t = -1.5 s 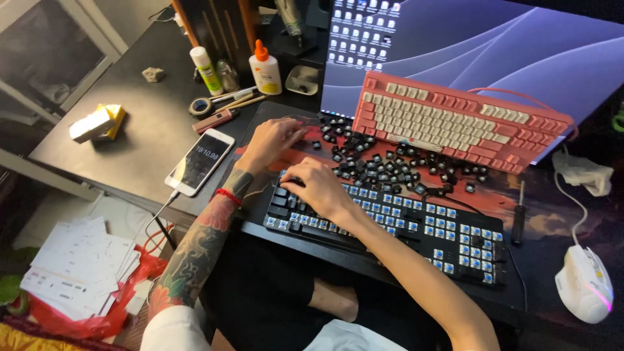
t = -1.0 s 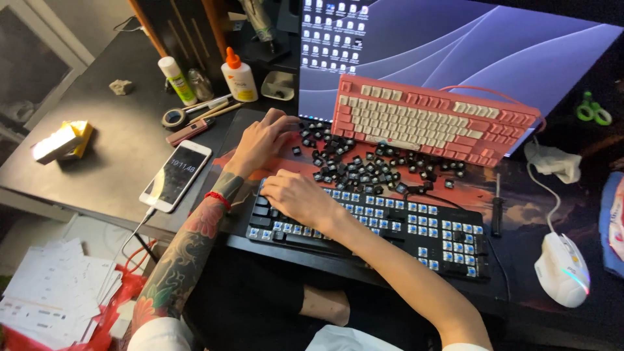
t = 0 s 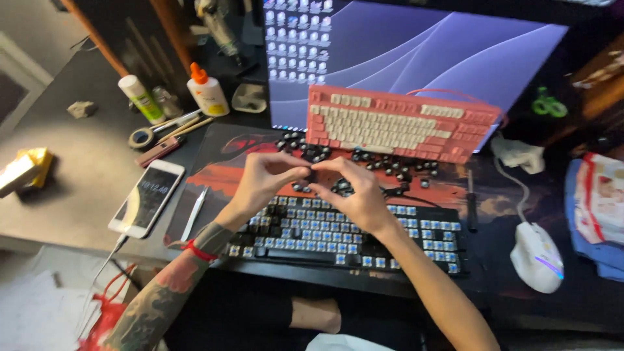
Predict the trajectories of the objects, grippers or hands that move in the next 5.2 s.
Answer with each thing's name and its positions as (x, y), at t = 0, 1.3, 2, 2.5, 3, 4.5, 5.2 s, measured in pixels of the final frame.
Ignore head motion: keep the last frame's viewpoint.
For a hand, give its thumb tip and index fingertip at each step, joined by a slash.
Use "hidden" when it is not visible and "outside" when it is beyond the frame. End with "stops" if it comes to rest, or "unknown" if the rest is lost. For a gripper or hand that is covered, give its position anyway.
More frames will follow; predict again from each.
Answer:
black keycap: (312, 175) (322, 194) (340, 260) (338, 259) (367, 250) (379, 264) (380, 263)
left hand: (313, 173)/(312, 164) (288, 162)/(293, 157) (260, 135)/(271, 162) (265, 138)/(272, 164) (263, 137)/(272, 162) (264, 141)/(273, 164) (289, 174)/(288, 178)
right hand: (310, 188)/(310, 167) (320, 199)/(320, 186) (340, 266)/(340, 262) (340, 263)/(344, 264) (371, 255)/(372, 253) (382, 271)/(383, 270) (396, 194)/(394, 187)

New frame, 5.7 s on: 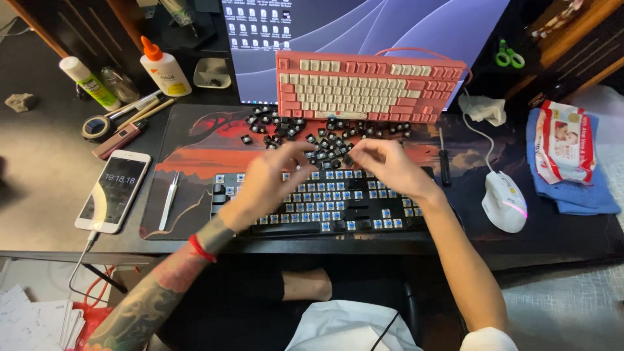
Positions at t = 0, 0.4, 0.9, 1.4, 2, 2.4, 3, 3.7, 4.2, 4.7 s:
black keycap: (350, 156) (331, 178) (348, 177) (381, 191) (389, 191) (389, 192) (386, 192) (393, 192) stops
black keycap: hidden hidden hidden hidden hidden hidden hidden (383, 147) (383, 158) (382, 166)
left hand: (312, 171)/(316, 151) (328, 190)/(330, 170) (329, 190)/(337, 182) (315, 182)/(326, 177) (315, 183)/(326, 180) (314, 183)/(325, 181) (314, 183)/(324, 180) (313, 184)/(321, 182) (314, 190)/(323, 187) (315, 190)/(323, 190)
right hand: (352, 153)/(348, 164) (336, 169)/(331, 168) (351, 183)/(346, 169) (382, 196)/(381, 188) (388, 194)/(387, 189) (388, 196)/(389, 192) (388, 196)/(387, 195) (382, 154)/(379, 145) (378, 163)/(380, 153) (382, 171)/(379, 161)

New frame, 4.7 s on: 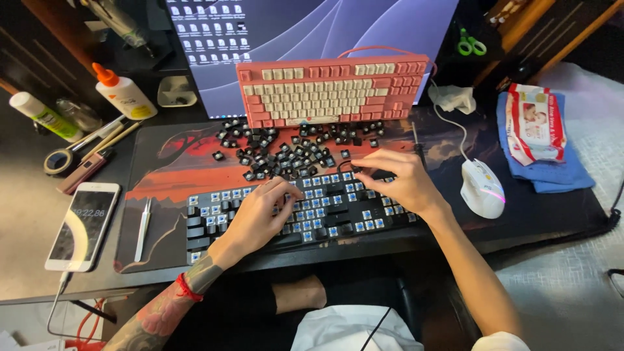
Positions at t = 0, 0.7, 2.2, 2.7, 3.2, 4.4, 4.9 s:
black keycap: (356, 170) (365, 173) (351, 188) hidden hidden hidden hidden
left hand: (291, 202)/(300, 200) (292, 202)/(300, 200) (295, 200)/(301, 200) (245, 170)/(250, 165) (245, 175)/(242, 172) (236, 167)/(238, 164) (221, 162)/(229, 164)
right hand: (356, 175)/(352, 165) (365, 177)/(359, 170) (349, 192)/(358, 198) (309, 162)/(303, 157) (272, 167)/(269, 161) (273, 173)/(277, 167) (277, 165)/(267, 151)

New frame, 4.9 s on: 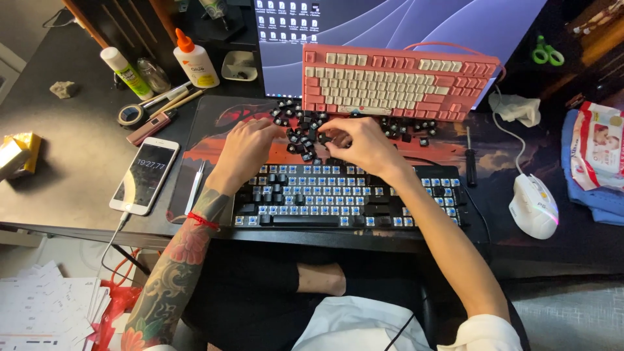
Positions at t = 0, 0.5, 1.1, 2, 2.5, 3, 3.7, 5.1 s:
black keycap: (324, 138) (341, 147) (342, 158) (340, 161) (346, 159) (340, 164) (333, 166) (336, 170)
left hand: (274, 137)/(281, 139) (268, 169)/(276, 158) (285, 171)/(276, 167) (310, 169)/(288, 166) (325, 166)/(301, 163) (326, 152)/(302, 162) (301, 151)/(301, 145) (306, 139)/(302, 132)
right hand: (328, 146)/(321, 131) (347, 152)/(341, 139) (347, 164)/(339, 152) (346, 168)/(337, 153) (352, 165)/(346, 153) (343, 171)/(337, 157) (338, 171)/(336, 164) (331, 166)/(329, 144)

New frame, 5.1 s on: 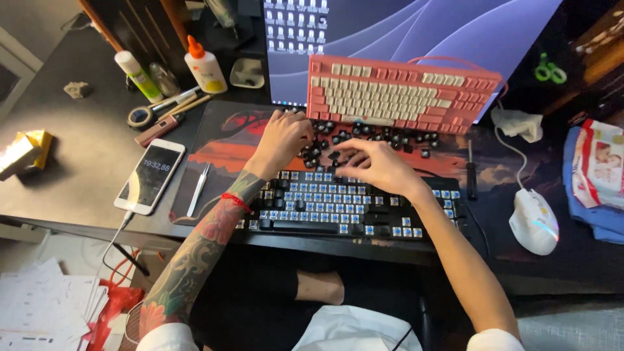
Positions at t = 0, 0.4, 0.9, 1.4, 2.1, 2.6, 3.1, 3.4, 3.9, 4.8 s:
black keycap: hidden (320, 135) (321, 139) (319, 149) (306, 172) (317, 174) (323, 175) (322, 181) (316, 184) hidden
left hand: (312, 145)/(308, 138) (314, 139)/(313, 137) (317, 142)/(321, 133) (318, 150)/(324, 140) (287, 134)/(289, 131) (298, 183)/(298, 166) (308, 186)/(301, 158) (314, 186)/(309, 157) (295, 149)/(291, 146) (321, 163)/(324, 160)
right hand: (335, 172)/(334, 150) (326, 147)/(320, 124) (322, 147)/(322, 134) (320, 159)/(322, 142) (311, 177)/(305, 169) (320, 177)/(321, 171) (326, 180)/(326, 175) (325, 187)/(327, 182) (319, 188)/(323, 190) (342, 160)/(337, 157)

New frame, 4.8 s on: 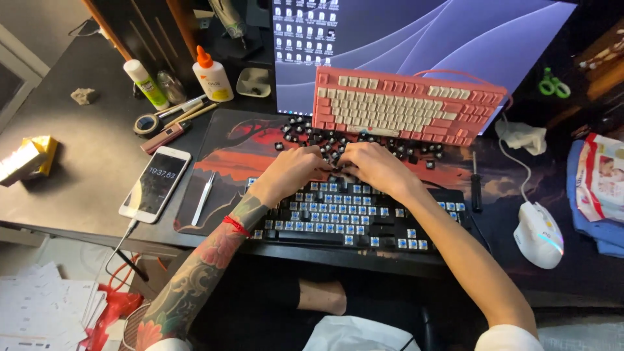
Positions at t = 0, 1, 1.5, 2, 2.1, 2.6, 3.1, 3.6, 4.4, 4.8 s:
black keycap: (340, 166) (362, 154) (356, 175) (344, 211) (349, 204) (349, 219) (355, 216) (348, 211) (324, 223) (329, 224)
black keycap: hidden (337, 161) (318, 143) (317, 148) (318, 148) (318, 148) (319, 147) (320, 145) (320, 148) (318, 150)
left hand: (325, 174)/(327, 171) (336, 164)/(338, 162) (314, 143)/(323, 138) (313, 147)/(318, 144) (314, 146)/(319, 144) (317, 150)/(320, 146) (316, 145)/(322, 144) (316, 151)/(323, 140) (315, 154)/(320, 140) (315, 156)/(318, 141)
right hand: (345, 171)/(340, 167) (364, 159)/(364, 159) (356, 184)/(348, 170) (346, 220)/(342, 209) (352, 212)/(346, 199) (348, 225)/(348, 223) (356, 220)/(353, 216) (348, 212)/(347, 211) (327, 226)/(324, 224) (330, 228)/(329, 226)

